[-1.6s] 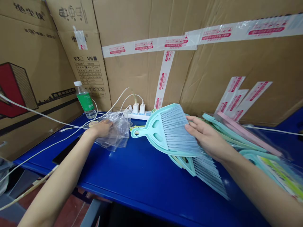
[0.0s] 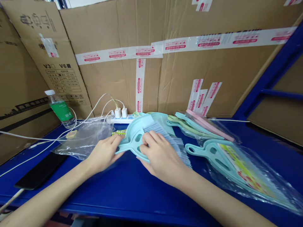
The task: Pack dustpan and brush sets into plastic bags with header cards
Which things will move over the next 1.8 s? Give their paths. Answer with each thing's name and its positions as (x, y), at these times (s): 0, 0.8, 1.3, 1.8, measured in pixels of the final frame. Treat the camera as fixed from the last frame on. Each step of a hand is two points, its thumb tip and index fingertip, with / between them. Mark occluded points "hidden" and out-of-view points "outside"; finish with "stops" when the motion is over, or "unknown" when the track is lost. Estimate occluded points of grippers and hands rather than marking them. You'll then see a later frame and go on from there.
light blue dustpan: (144, 132) (155, 118) (161, 121) (158, 120)
light blue hand brush: (146, 137) (159, 140) (161, 142) (161, 142)
left hand: (123, 146)/(125, 140) (144, 112)/(142, 113) (151, 117)/(151, 115) (146, 116)/(149, 114)
right hand: (138, 155)/(142, 154) (148, 151)/(154, 149) (149, 152)/(153, 143) (152, 152)/(154, 142)

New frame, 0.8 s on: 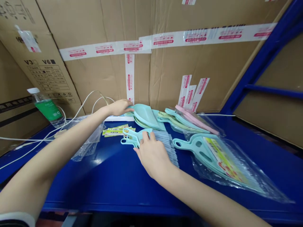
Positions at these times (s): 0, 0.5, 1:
light blue dustpan: (144, 115) (152, 118) (149, 117)
left hand: (134, 110)/(132, 110) (141, 114)/(142, 113) (136, 113)/(140, 111)
right hand: (136, 147)/(142, 145) (137, 149)/(141, 139) (140, 148)/(142, 139)

